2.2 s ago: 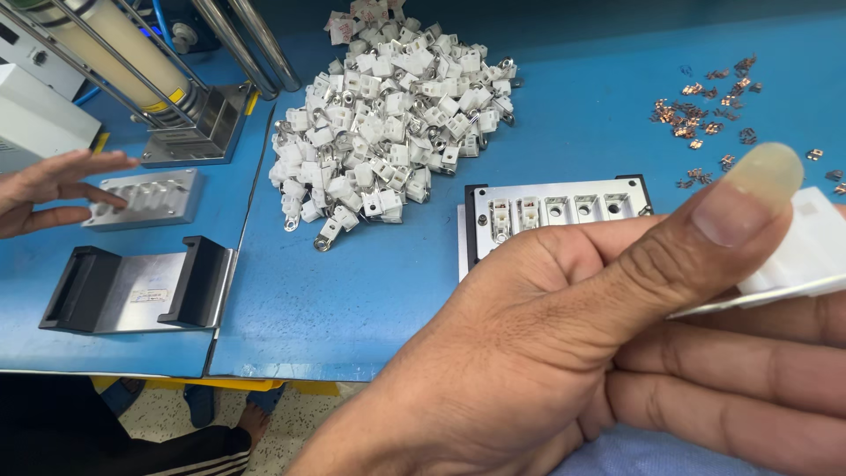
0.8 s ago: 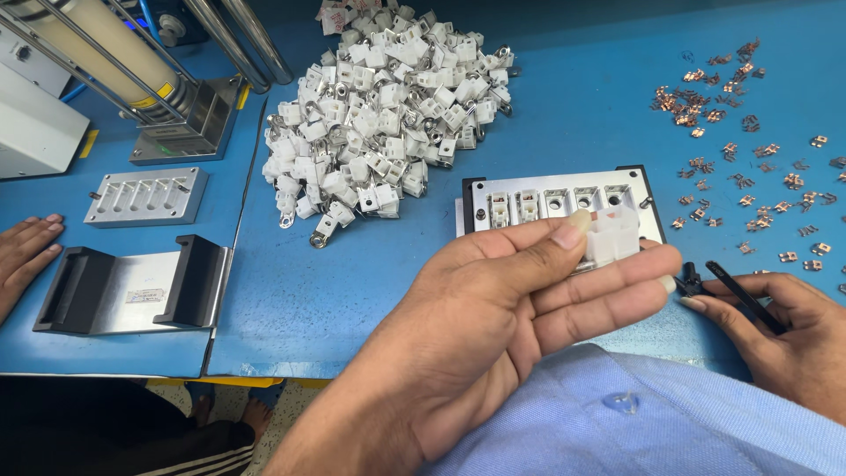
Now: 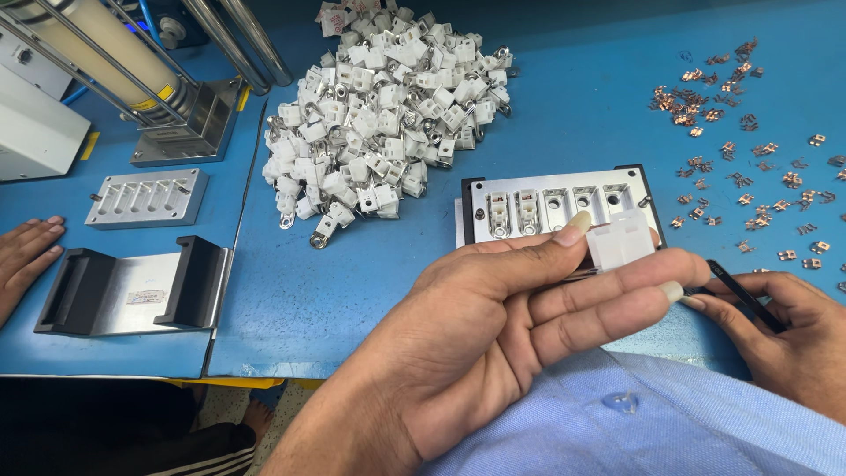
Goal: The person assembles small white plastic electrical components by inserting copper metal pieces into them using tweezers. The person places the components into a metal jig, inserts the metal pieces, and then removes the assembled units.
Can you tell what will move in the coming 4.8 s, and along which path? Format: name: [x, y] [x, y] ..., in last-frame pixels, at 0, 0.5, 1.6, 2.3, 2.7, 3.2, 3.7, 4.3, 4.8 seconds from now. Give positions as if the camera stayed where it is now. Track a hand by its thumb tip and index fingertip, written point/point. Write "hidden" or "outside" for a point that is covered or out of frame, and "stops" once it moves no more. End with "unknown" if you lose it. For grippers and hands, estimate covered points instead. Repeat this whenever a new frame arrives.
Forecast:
white plastic housing with metal tab: [619, 243] [611, 246] [610, 226] [651, 173] [683, 156] [573, 169] [608, 247] [603, 274] [588, 267]
black tweezers: [747, 297] [746, 295] [746, 295] [744, 292] [743, 291] [744, 292] [843, 257] [776, 260] [729, 262]
left hand: [562, 222]/[621, 255] [553, 235]/[617, 254] [591, 252]/[594, 192] [649, 216]/[647, 95] [689, 219]/[662, 104] [608, 167]/[601, 166] [639, 269]/[638, 211] [623, 301]/[624, 261] [603, 299]/[622, 256]
right hand: [697, 303]/[714, 293] [699, 301]/[714, 291] [699, 303]/[714, 296] [698, 299]/[712, 290] [694, 298]/[713, 289] [696, 300]/[717, 289] [751, 254]/[752, 259] [669, 296]/[659, 279] [744, 291]/[710, 276]

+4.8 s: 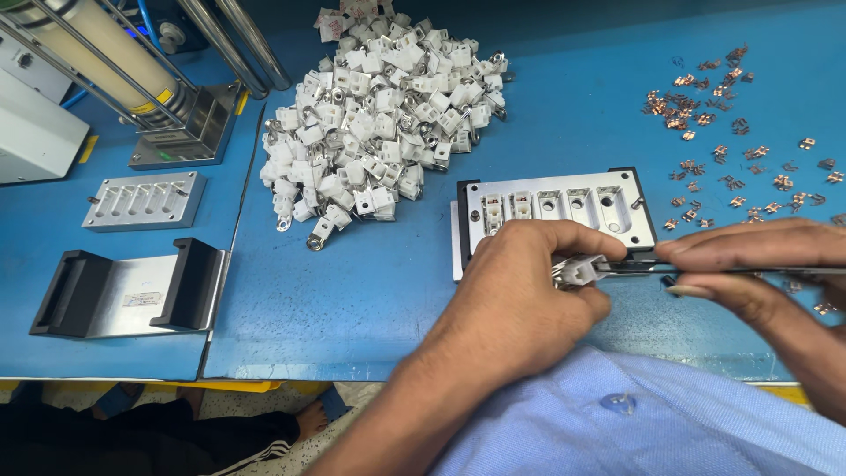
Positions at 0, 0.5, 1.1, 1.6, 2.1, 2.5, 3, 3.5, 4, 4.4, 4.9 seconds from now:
white plastic housing with metal tab: [582, 271] [553, 204] stops
white plastic housing with metal tab: [320, 231] [320, 231] [345, 243] [539, 263] [623, 194] [602, 212] [672, 178] [631, 150] [599, 165] [595, 206] [612, 221]
black tweezers: [720, 268] [760, 248] [717, 292] [731, 275] [736, 275] [747, 271] [759, 261] hidden hidden hidden hidden
small black plastic plunger: hidden [669, 286] [675, 292] [643, 276] [655, 281] [659, 279] [684, 276] [731, 240] [734, 226] [729, 224] [719, 234]
left hand: [595, 302]/[614, 260] [568, 214]/[527, 161] [363, 254]/[333, 236] [562, 291]/[552, 236] [669, 225]/[661, 160] [604, 238]/[652, 130] [602, 218]/[637, 101] [628, 184]/[592, 105] [628, 181]/[596, 174] [633, 230]/[579, 210] [651, 250]/[589, 232]
right hand: [736, 298]/[703, 283] [782, 254]/[772, 236] [682, 318]/[690, 290] [678, 297]/[677, 277] [675, 301]/[683, 285] [680, 302]/[694, 281] [687, 293]/[706, 264] [744, 259]/[771, 241] [760, 246]/[780, 237] [760, 236]/[769, 229] [756, 241]/[758, 224]

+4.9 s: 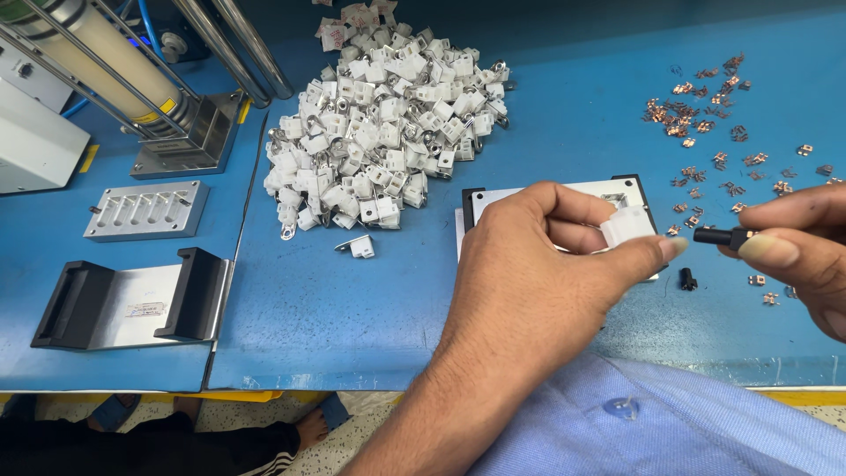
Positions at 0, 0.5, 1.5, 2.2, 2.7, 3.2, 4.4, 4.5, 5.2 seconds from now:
white plastic housing with metal tab: [627, 227] [630, 235] [665, 295] [630, 286] [614, 245] [597, 205] stops
white plastic housing with metal tab: [360, 247] [360, 247] [360, 247] [360, 247] [360, 247] hidden [762, 114] [767, 126] [764, 158]
black tweezers: hidden [834, 212] [796, 271] [747, 287] hidden hidden hidden hidden hidden
small black plastic plunger: [722, 238] [690, 239] hidden hidden hidden hidden hidden hidden hidden
left hand: [664, 256]/[600, 238] [636, 261]/[635, 233] [712, 344]/[699, 284] [642, 326]/[636, 298] [648, 233]/[623, 193] [439, 221]/[423, 198] [711, 231]/[744, 154] [699, 233]/[743, 157] [699, 237]/[728, 175]
right hand: [759, 245]/[761, 228] [731, 253]/[755, 234] [711, 299]/[720, 281] [786, 300]/[773, 272] unknown

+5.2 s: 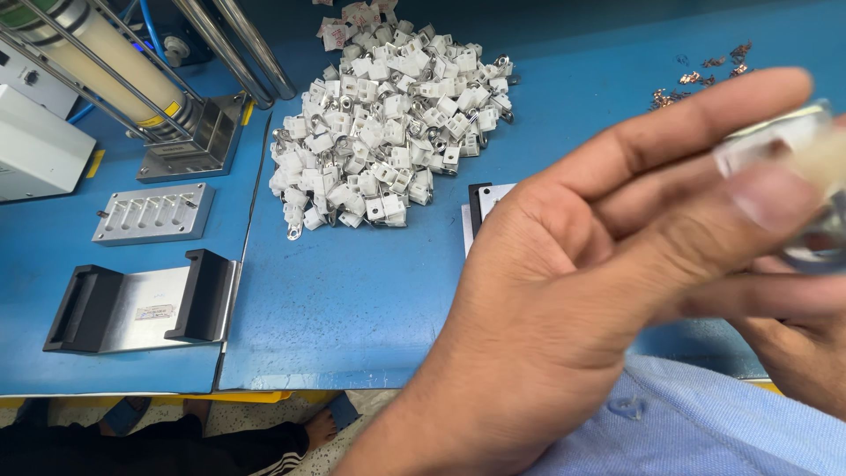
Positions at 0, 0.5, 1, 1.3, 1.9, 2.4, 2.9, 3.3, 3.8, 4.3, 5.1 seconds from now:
white plastic housing with metal tab: [780, 152] [654, 256] [657, 245] [662, 238] [617, 258] [667, 272] [629, 273] [612, 285] [703, 250] [635, 201] hidden
black tweezers: hidden [749, 275] [757, 270] [763, 265] [833, 191] [769, 263] [773, 241] [720, 277] [783, 231] [706, 212] [707, 290]
five-slot metal jig plate: [494, 198] [494, 198] [494, 198] [494, 198] [494, 198] [494, 198] [494, 198] [494, 198] [494, 198] [494, 198] [472, 183]
left hand: [711, 232]/[737, 169] [718, 284]/[668, 226] [678, 280]/[669, 210] [679, 268]/[678, 201] [643, 283]/[635, 247] [695, 304]/[691, 246] [659, 306]/[652, 257] [647, 319]/[653, 272] [706, 330]/[637, 214] [558, 265]/[570, 275] [443, 218]/[452, 209]
right hand: [698, 283]/[674, 268] [703, 297]/[703, 273] [698, 293]/[701, 271] [699, 291]/[706, 269] [733, 281]/[748, 250] [725, 281]/[724, 261] [759, 284]/[752, 264] [752, 285]/[748, 260] [691, 273]/[697, 227] [664, 236]/[684, 186] [675, 285]/[688, 277]

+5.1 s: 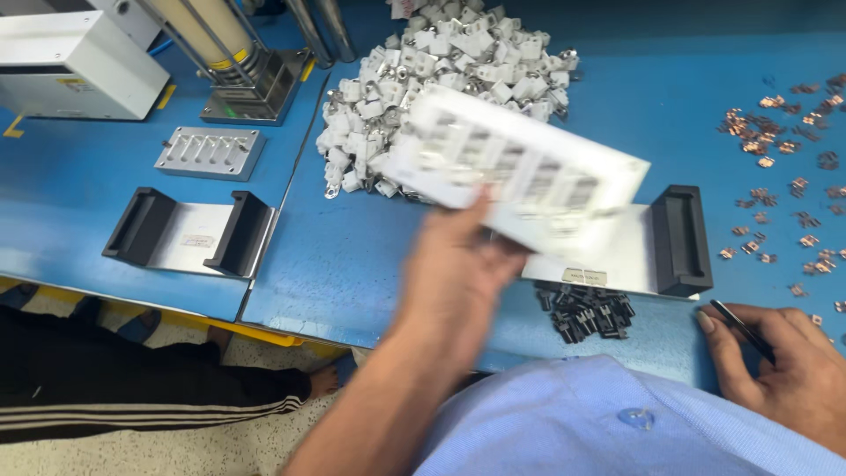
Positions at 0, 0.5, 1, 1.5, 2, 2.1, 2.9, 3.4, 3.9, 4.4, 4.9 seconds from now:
black tweezers: [743, 331] [743, 331] [736, 322] [718, 315] [723, 315] [727, 318] [725, 319] [735, 319] [736, 302] [709, 305] [699, 292]
five-slot metal jig plate: [513, 175] [174, 226] stops
five-slot metal jig plate: [209, 151] [209, 151] [209, 151] [217, 144] [246, 47] [334, 48] [594, 226] [650, 201] stops
left hand: [477, 206]/[487, 199] [151, 231]/[166, 224] [177, 197]/[146, 174] [234, 191]/[234, 124] [303, 109]/[235, 31] [393, 128]/[338, 29] [650, 284]/[693, 188] [516, 281]/[502, 281] [511, 285]/[506, 284] [499, 287]/[499, 281] [525, 309]/[530, 272]
right hand: [708, 319]/[724, 313] [709, 319]/[723, 312] [701, 313]/[717, 311] [690, 306]/[706, 306] [694, 307]/[712, 306] [694, 307]/[714, 307] [697, 309]/[714, 307] [703, 307]/[721, 307] [703, 296]/[724, 308] [683, 300]/[706, 312] [676, 290]/[702, 298]

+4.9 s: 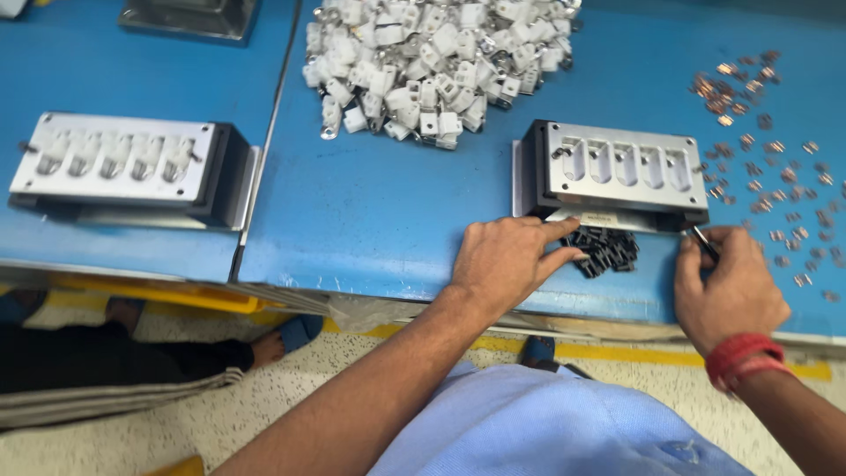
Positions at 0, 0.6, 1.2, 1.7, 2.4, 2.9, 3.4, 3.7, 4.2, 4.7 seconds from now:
black tweezers: [707, 246] [721, 215] [756, 191] [769, 240] [780, 236] [789, 242] [820, 209] outside [814, 218] outside
small black plastic plunger: hidden hidden hidden hidden [650, 236] [626, 231] [650, 240] [642, 234] [706, 222] [769, 209]
left hand: [581, 260]/[576, 226] [577, 221]/[567, 201] [643, 227]/[630, 219] [655, 244]/[635, 235] [648, 242]/[637, 223] [632, 245]/[626, 232] [654, 250]/[642, 237] [645, 242]/[631, 232] [688, 205]/[672, 207] [759, 197]/[731, 202]
right hand: [690, 244]/[707, 251] [695, 227]/[710, 226] [726, 200]/[742, 198] [743, 243]/[755, 239] [748, 245]/[757, 245] [760, 240]/[771, 240] [785, 215]/[797, 210] [817, 220]/[827, 220] [756, 226]/[787, 179] [790, 215]/[810, 172]

